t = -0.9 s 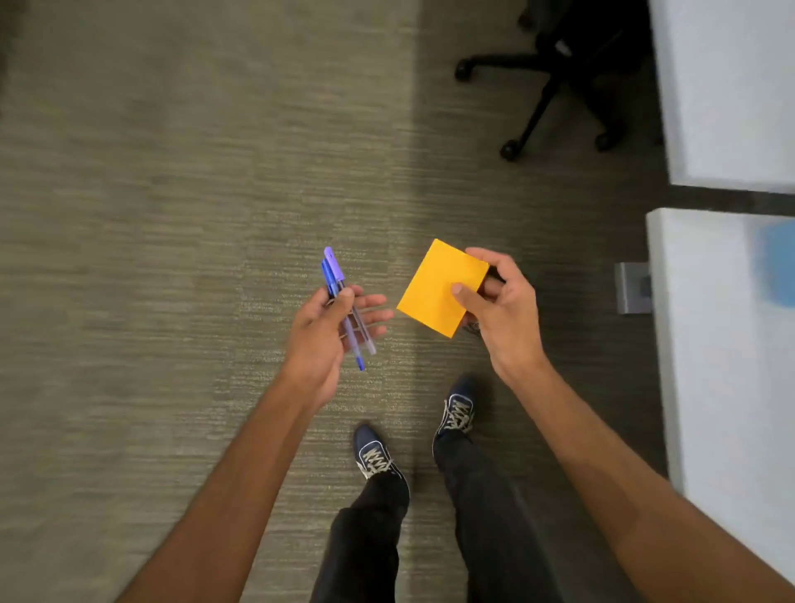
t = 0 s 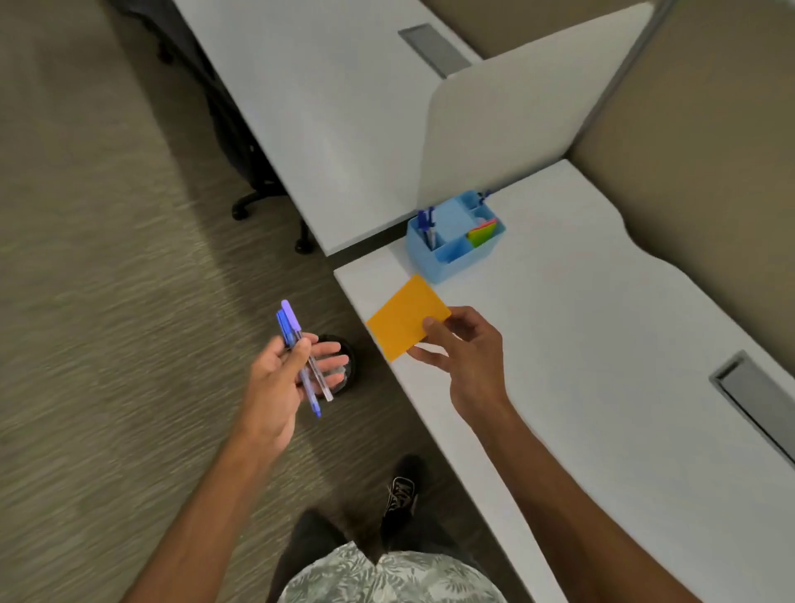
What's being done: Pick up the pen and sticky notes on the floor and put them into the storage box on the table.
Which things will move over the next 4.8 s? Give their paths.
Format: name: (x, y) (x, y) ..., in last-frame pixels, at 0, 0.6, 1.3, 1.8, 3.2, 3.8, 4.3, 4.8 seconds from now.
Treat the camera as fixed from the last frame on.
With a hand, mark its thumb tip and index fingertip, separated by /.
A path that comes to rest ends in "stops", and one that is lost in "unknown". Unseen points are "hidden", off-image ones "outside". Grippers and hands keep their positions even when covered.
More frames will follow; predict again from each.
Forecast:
orange sticky note pad: (407, 318) (508, 249) (508, 214) (500, 215) (480, 224) stops
bunch of blue and purple pens: (303, 356) (407, 264) (422, 231) (419, 227) (435, 225) (454, 206) (490, 169) (477, 183)
left hand: (306, 342)/(316, 340) (414, 252)/(417, 257) (430, 221)/(432, 228) (426, 219)/(430, 224) (442, 227)/(446, 239) (452, 211)/(449, 225) (441, 222)/(439, 222) (435, 235)/(434, 234)
right hand: (426, 323)/(435, 320) (521, 254)/(525, 262) (510, 221)/(513, 224) (491, 216)/(492, 228) (451, 210)/(448, 206) (463, 207)/(465, 204) (504, 170)/(504, 167) (487, 185)/(485, 184)

